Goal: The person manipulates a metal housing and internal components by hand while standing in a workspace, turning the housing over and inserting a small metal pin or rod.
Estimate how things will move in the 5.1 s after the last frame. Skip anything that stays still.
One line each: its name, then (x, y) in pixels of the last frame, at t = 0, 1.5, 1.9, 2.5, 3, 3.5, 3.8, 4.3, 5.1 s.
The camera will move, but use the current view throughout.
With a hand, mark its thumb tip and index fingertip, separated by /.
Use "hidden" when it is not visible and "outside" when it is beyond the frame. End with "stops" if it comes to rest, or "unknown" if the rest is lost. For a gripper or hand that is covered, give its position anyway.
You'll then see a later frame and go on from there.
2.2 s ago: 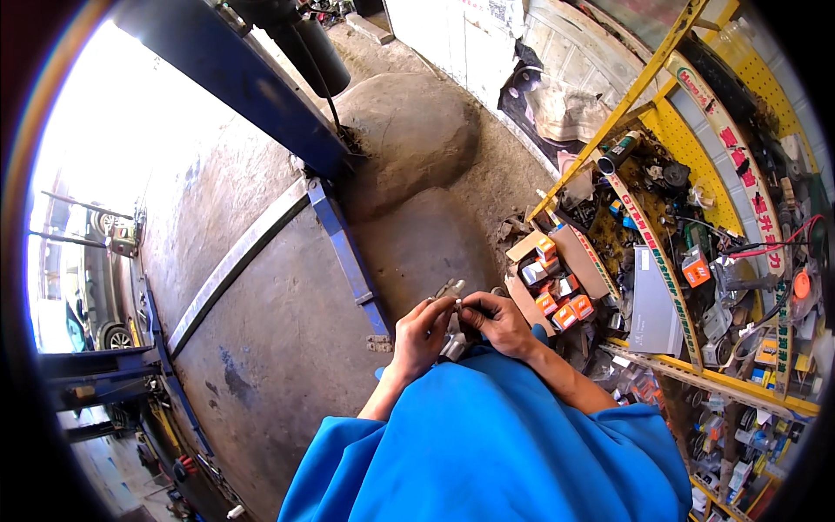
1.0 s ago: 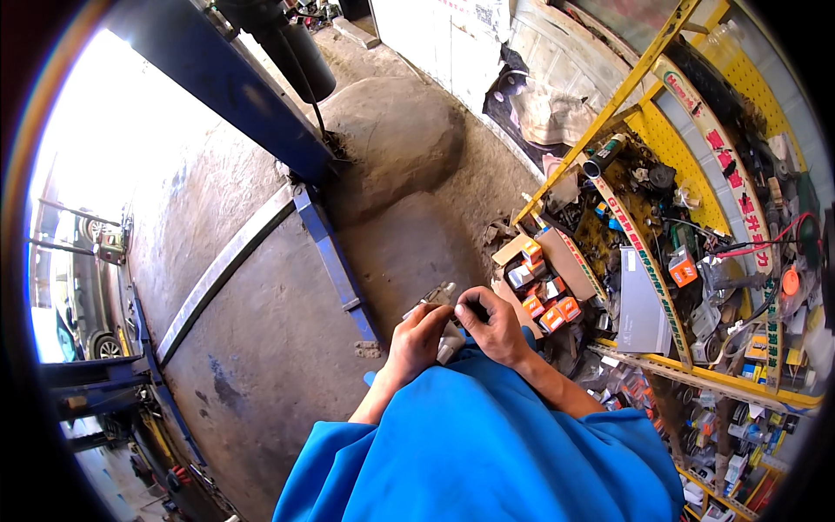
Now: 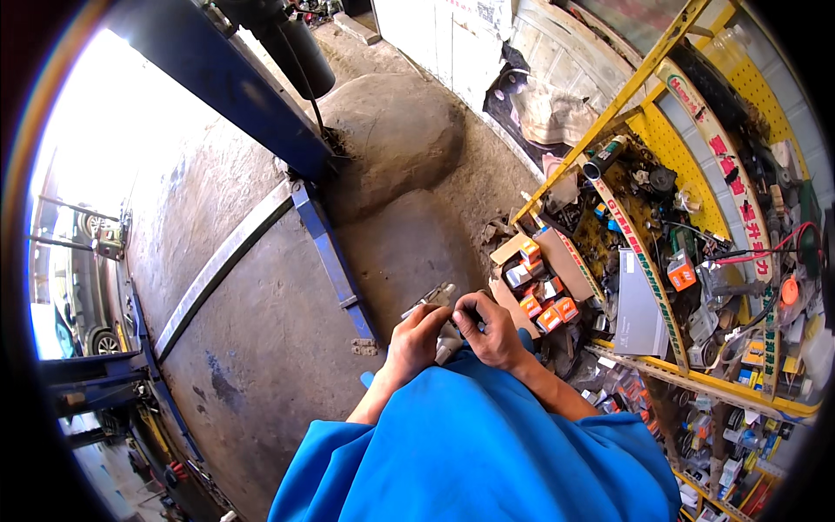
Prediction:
silver metal housing: (444, 315) (444, 314) (444, 315) (449, 310) (457, 290) (473, 267) (462, 275) (462, 282) (430, 243)
white zip tie: (434, 304) (448, 313) (448, 312) (448, 285) (457, 277) (499, 258) (485, 274) (495, 320) (493, 266)
left hand: (445, 327)/(452, 312) (444, 327)/(430, 310) (444, 328)/(431, 312) (444, 327)/(437, 317) (468, 329)/(476, 320) (456, 315)/(451, 298) (459, 316)/(442, 257) (473, 315)/(451, 258) (451, 280)/(418, 238)
right hand: (458, 316)/(462, 310) (468, 322)/(470, 315) (466, 321)/(468, 312) (469, 324)/(474, 306) (464, 324)/(457, 303) (474, 300)/(470, 258) (466, 305)/(465, 254) (559, 246)/(557, 239) (668, 244)/(670, 241)

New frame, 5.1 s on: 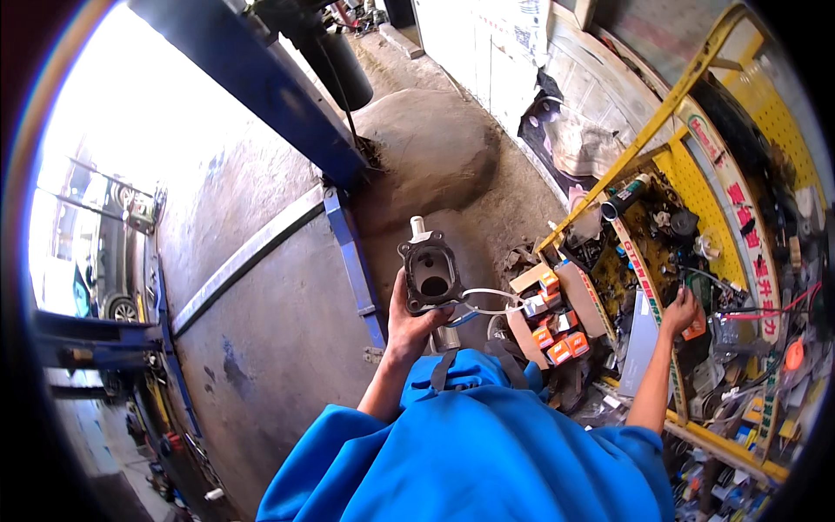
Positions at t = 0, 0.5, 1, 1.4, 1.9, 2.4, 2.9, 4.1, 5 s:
silver metal housing: (431, 273) (437, 277) (438, 286) (429, 290) (424, 286) (416, 290) (421, 291) (416, 279) (404, 278)
white zip tie: (488, 300) (493, 305) (504, 267) (480, 278) (478, 280) (476, 285) (481, 287) (471, 276) (456, 276)
white zip tie: hidden (670, 269) (537, 319) (520, 326) (487, 326) (466, 319) (450, 322) (441, 303) (440, 304)
left hand: (446, 310)/(421, 266) (451, 311)/(426, 266) (450, 317)/(413, 266) (443, 323)/(406, 272) (439, 318)/(402, 271) (435, 318)/(395, 276) (443, 320)/(410, 300) (435, 305)/(413, 302) (429, 304)/(414, 292)
right hand: (681, 287)/(684, 284) (678, 253)/(673, 233) (516, 332)/(492, 313) (467, 344)/(453, 325) (482, 339)/(465, 311) (486, 329)/(470, 306) (473, 333)/(466, 313) (445, 316)/(434, 324) (416, 310)/(427, 318)

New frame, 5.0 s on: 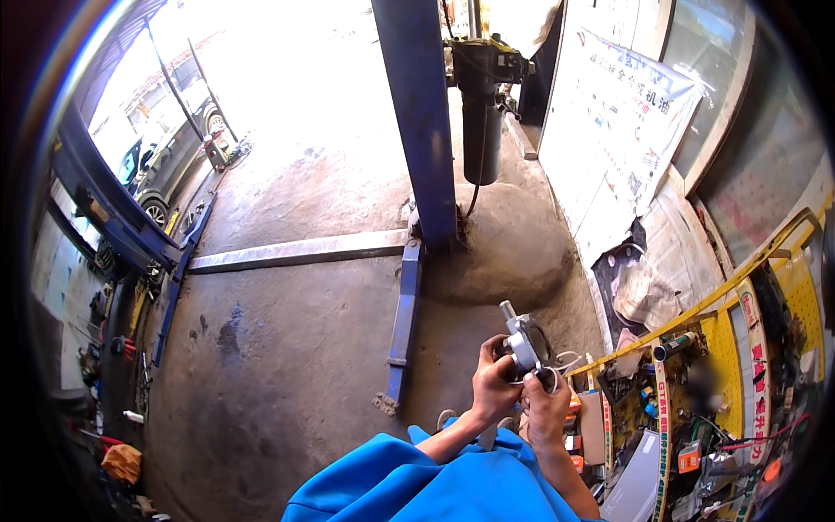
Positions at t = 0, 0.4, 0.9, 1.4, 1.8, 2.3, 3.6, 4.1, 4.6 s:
silver metal housing: (526, 347) (543, 348) (539, 353) (535, 355) (535, 357) (526, 354) (531, 350) (536, 356) (547, 370)
white zip tie: (568, 360) (579, 365) (577, 368) (574, 370) (575, 372) (574, 367) (556, 365) (564, 374) (572, 385)
white zip tie: (545, 377) (558, 381) (550, 387) (544, 393) (541, 396) (531, 394) (538, 375) (536, 382) (539, 387)
left hand: (531, 375)/(524, 361) (538, 382)/(527, 369) (523, 378)/(519, 366) (521, 375)/(514, 368) (520, 374)/(511, 366) (512, 374)/(504, 361) (531, 378)/(515, 355) (528, 387)/(517, 378) (525, 391)/(526, 391)
right hand: (530, 374)/(533, 384) (541, 376)/(540, 384) (533, 382)/(533, 390) (527, 397)/(525, 408) (525, 403)/(521, 418) (516, 404)/(513, 418) (506, 405)/(518, 405) (514, 413)/(515, 416) (513, 413)/(514, 418)

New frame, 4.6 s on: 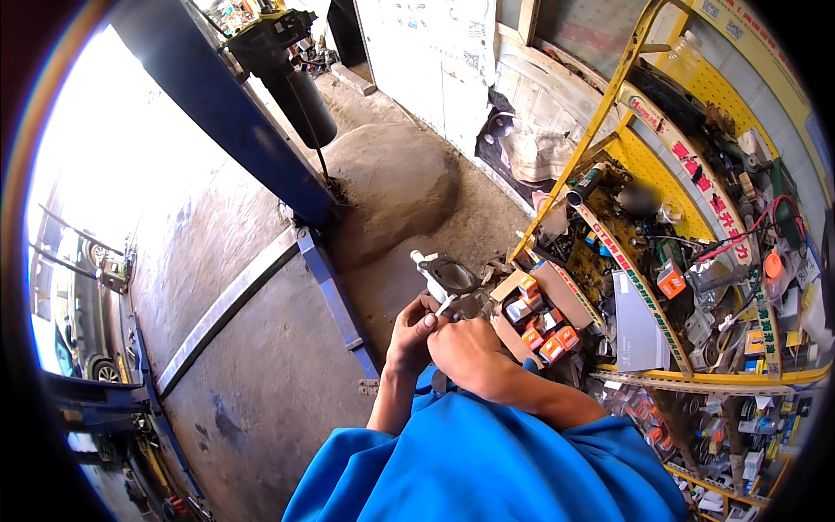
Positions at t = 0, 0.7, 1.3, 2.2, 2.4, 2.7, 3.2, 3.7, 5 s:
silver metal housing: (447, 283) (441, 285) (437, 287) (404, 306) (396, 314) (395, 317) (383, 322) (385, 329) (367, 343)
white zip tie: (484, 283) (479, 283) (473, 284) (440, 299) (424, 297) (415, 311) (404, 324) (407, 321) (382, 320)
white zip tie: (450, 304) (438, 305) (439, 307) (403, 323) (382, 326) (377, 331) (368, 336) (367, 338) (352, 355)
left hand: (432, 319)/(439, 316) (421, 312)/(440, 307) (419, 313)/(427, 321) (383, 332)/(393, 333) (371, 334)/(385, 328) (369, 330)/(386, 318) (353, 338)/(366, 332) (353, 341)/(377, 335) (354, 365)/(364, 358)
right hand: (444, 342)/(449, 345) (436, 341)/(439, 344) (428, 342)/(432, 348) (405, 357)/(416, 351) (439, 306)/(429, 288) (434, 311)/(411, 289) (411, 348)/(407, 329) (426, 330)/(420, 325) (399, 354)/(393, 344)

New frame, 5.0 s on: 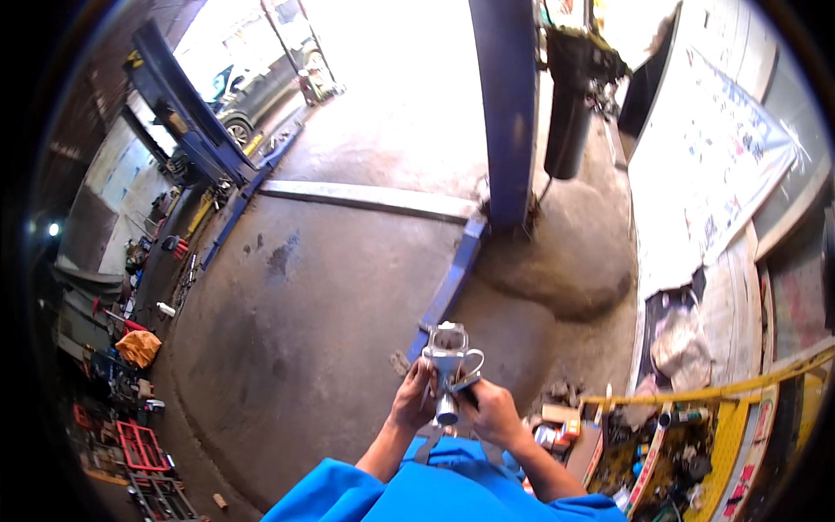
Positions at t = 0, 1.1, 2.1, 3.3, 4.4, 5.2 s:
silver metal housing: (446, 363) (327, 376) (324, 377) (360, 394) (399, 433) (391, 432)
white zip tie: (474, 361) (317, 354) (346, 378) hidden (437, 440) (436, 441)
white zip tie: (428, 356) (312, 383) (312, 384) hidden hidden hidden
left hand: (421, 362)/(432, 366) (304, 385)/(313, 387) (304, 384)/(315, 388) (345, 384)/(360, 379) (385, 434)/(385, 441) (382, 431)/(387, 442)
right hand: (456, 394)/(460, 383) (338, 405)/(318, 380) (337, 393)/(343, 376) (373, 396)/(369, 386) (391, 440)/(397, 437) (384, 443)/(390, 442)

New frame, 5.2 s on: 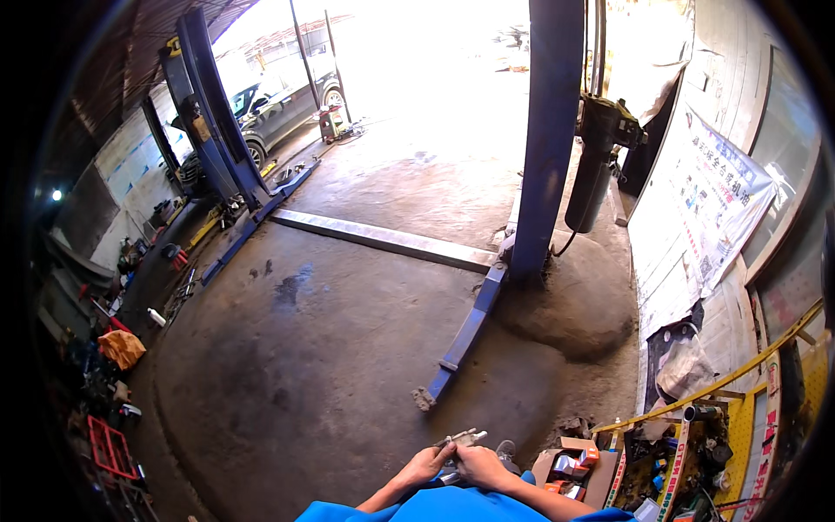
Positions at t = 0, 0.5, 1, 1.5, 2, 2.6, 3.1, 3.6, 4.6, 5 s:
silver metal housing: (459, 446) (466, 444) (471, 442) (470, 443) (470, 437) (454, 437) (390, 418) (317, 385) (237, 281) (205, 252)
white zip tie: (508, 448) (509, 447) (508, 444) (506, 440) (504, 437) (480, 428) hidden hidden hidden hidden
left hand: (454, 445)/(447, 460) (457, 444)/(453, 453) (456, 446)/(453, 467) (456, 447)/(456, 462) (454, 445)/(456, 454) (441, 438)/(445, 445) (373, 437)/(374, 435) (307, 396)/(306, 402) (231, 292)/(234, 290) (200, 261)/(206, 261)
right hand: (455, 456)/(459, 456) (458, 460)/(470, 463) (451, 462)/(457, 459) (446, 473)/(454, 472) (443, 467)/(455, 467) (462, 439)/(468, 441) (389, 438)/(395, 416) (319, 389)/(330, 381) (233, 281)/(234, 291) (199, 253)/(200, 257)

